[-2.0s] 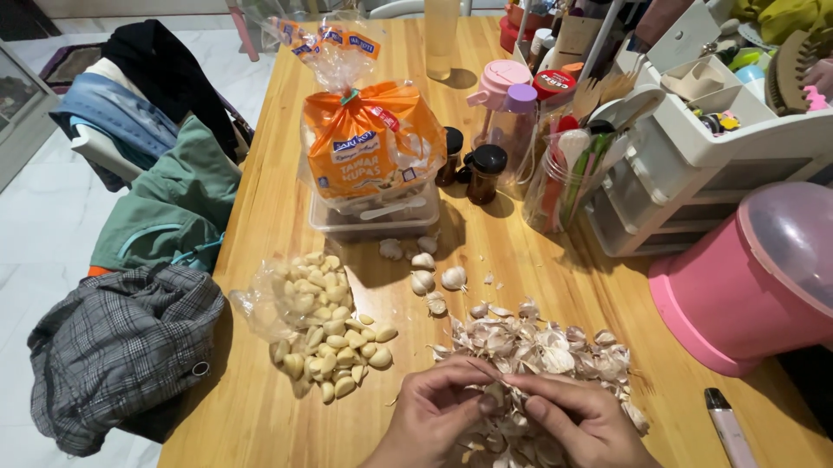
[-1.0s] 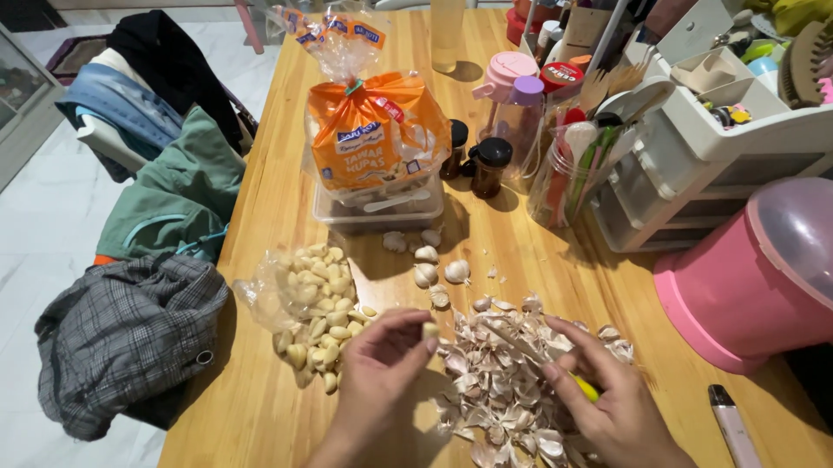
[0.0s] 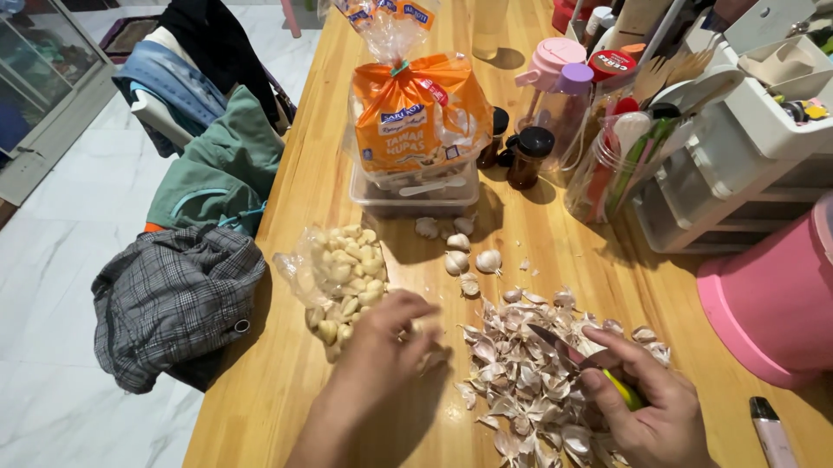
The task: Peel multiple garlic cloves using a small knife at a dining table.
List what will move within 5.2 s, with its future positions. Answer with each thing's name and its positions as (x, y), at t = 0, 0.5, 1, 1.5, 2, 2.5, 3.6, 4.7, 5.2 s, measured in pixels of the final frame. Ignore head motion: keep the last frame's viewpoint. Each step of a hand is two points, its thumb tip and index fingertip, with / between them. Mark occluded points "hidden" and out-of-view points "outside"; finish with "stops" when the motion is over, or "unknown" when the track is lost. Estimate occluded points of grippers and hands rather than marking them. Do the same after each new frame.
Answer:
small knife with yellow-green handle: (583, 361) (583, 376) (558, 409) (551, 412) (559, 409) (556, 413) (570, 375) (559, 401) (558, 400)
garlic clove: (459, 364) (483, 366) (532, 389) (533, 393) (537, 392) (535, 392) (530, 390) (524, 378) (525, 379)
left hand: (425, 327)/(430, 301) (486, 375)/(489, 359) (525, 402)/(531, 377) (530, 416)/(533, 385) (529, 410)/(537, 389) (530, 410)/(537, 384) (531, 406)/(530, 358) (523, 397)/(519, 362) (520, 396)/(518, 362)
right hand: (591, 375)/(593, 334) (588, 388)/(589, 345) (568, 425)/(561, 376) (567, 428)/(555, 387) (571, 425)/(561, 390) (568, 432)/(556, 385) (592, 397)/(579, 373) (560, 419)/(554, 376) (560, 414)/(551, 375)

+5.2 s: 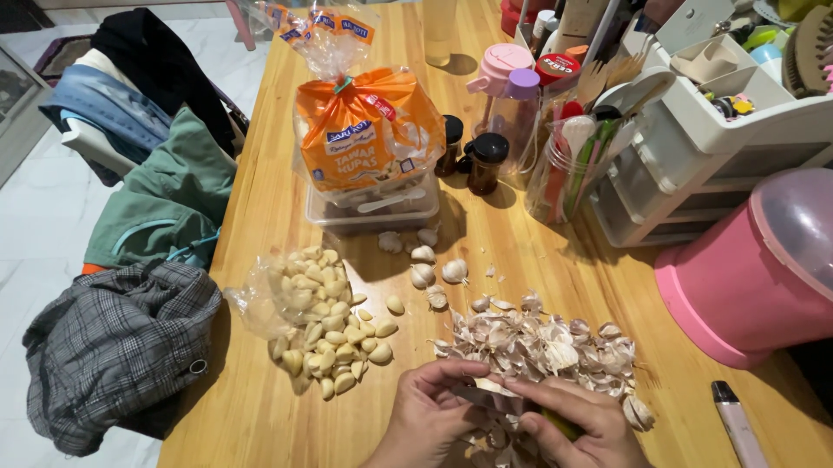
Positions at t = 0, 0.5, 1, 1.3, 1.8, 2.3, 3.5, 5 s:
small knife with yellow-green handle: (523, 407) (526, 404) (524, 405) (527, 407) (530, 403) (521, 398) (574, 338) (567, 348)
garlic clove: (491, 387) (493, 386) (491, 385) (497, 388) (497, 393) (497, 399) (409, 328) hidden
left hand: (486, 407)/(482, 372) (483, 405)/(487, 367) (483, 401)/(485, 366) (484, 402)/(488, 359) (491, 412)/(489, 374) (488, 411)/(492, 386) (410, 337)/(412, 317) (359, 351)/(377, 317)
right hand: (527, 420)/(515, 382) (532, 417)/(515, 386) (530, 420)/(516, 388) (529, 417)/(510, 387) (531, 413)/(517, 386) (532, 414)/(514, 384) (583, 360)/(576, 333) (571, 361)/(570, 328)

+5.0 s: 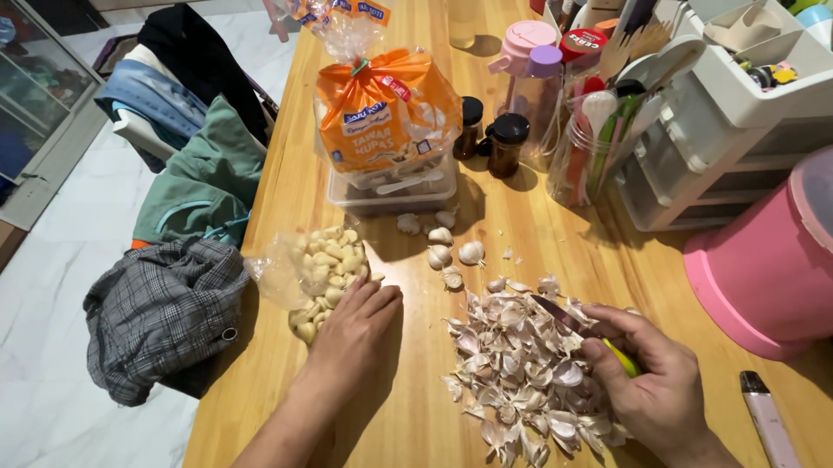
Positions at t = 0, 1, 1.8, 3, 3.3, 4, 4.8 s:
small knife with yellow-green handle: (586, 333) (583, 330) (589, 325) (595, 322) (602, 322) (616, 312) (643, 297)
left hand: (380, 328)/(397, 297) (421, 356)/(432, 308) (448, 340)/(447, 302) (476, 301)/(508, 293) (474, 261)/(499, 239) (491, 225)/(510, 202) (576, 271)/(587, 266)
right hand: (589, 346)/(590, 313) (586, 345)/(587, 312) (592, 341)/(595, 308) (598, 336)/(599, 305) (602, 333)/(605, 303) (613, 325)/(621, 293) (641, 306)/(648, 278)

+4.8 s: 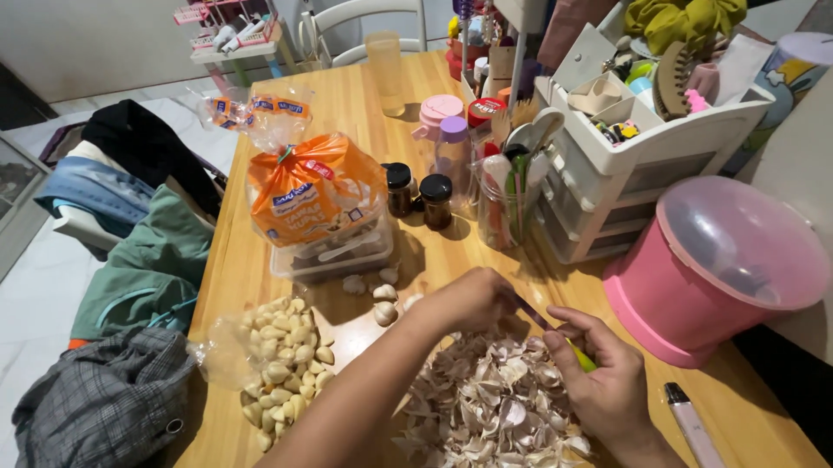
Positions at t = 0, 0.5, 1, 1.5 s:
small knife with yellow-green handle: (552, 330) (513, 345) (488, 389) (477, 345)
left hand: (502, 312)/(512, 305) (440, 363)/(444, 334) (458, 406)/(429, 342) (373, 370)/(374, 341)
right hand: (550, 339)/(554, 312) (533, 362)/(514, 335) (502, 405)/(478, 413) (477, 375)/(468, 340)

